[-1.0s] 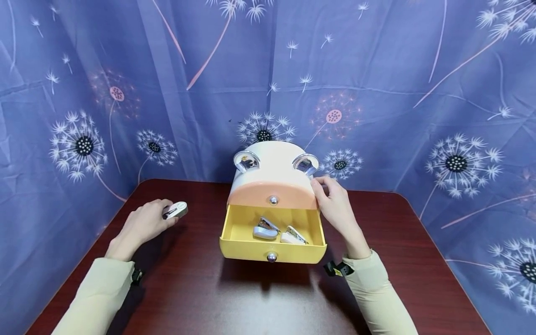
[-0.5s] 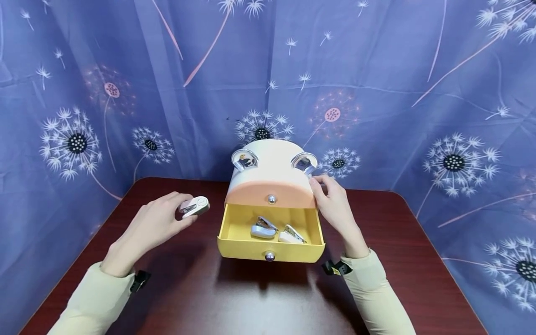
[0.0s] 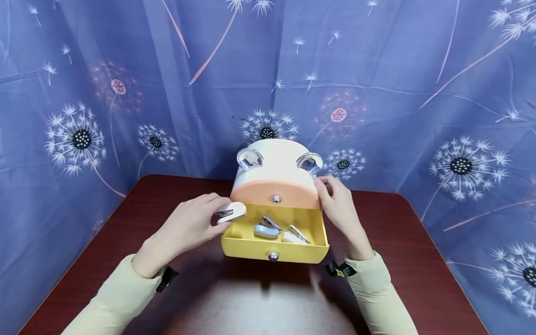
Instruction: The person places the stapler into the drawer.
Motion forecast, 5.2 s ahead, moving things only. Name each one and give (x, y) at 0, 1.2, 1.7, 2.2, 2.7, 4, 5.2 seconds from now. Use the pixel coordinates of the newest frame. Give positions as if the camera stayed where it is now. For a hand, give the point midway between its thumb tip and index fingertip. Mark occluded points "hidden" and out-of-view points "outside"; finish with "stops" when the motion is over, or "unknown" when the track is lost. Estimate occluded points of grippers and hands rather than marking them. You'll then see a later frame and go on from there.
small white stapler: (230, 213) (247, 231) (248, 232) (247, 229) (247, 229) (247, 229) hidden
yellow drawer with silver knob: (274, 248) (274, 248) (274, 248) (274, 248) (274, 248) (274, 245) (275, 218)
left hand: (232, 215) (246, 233) (249, 232) (251, 229) (258, 248) (277, 254) (277, 226)

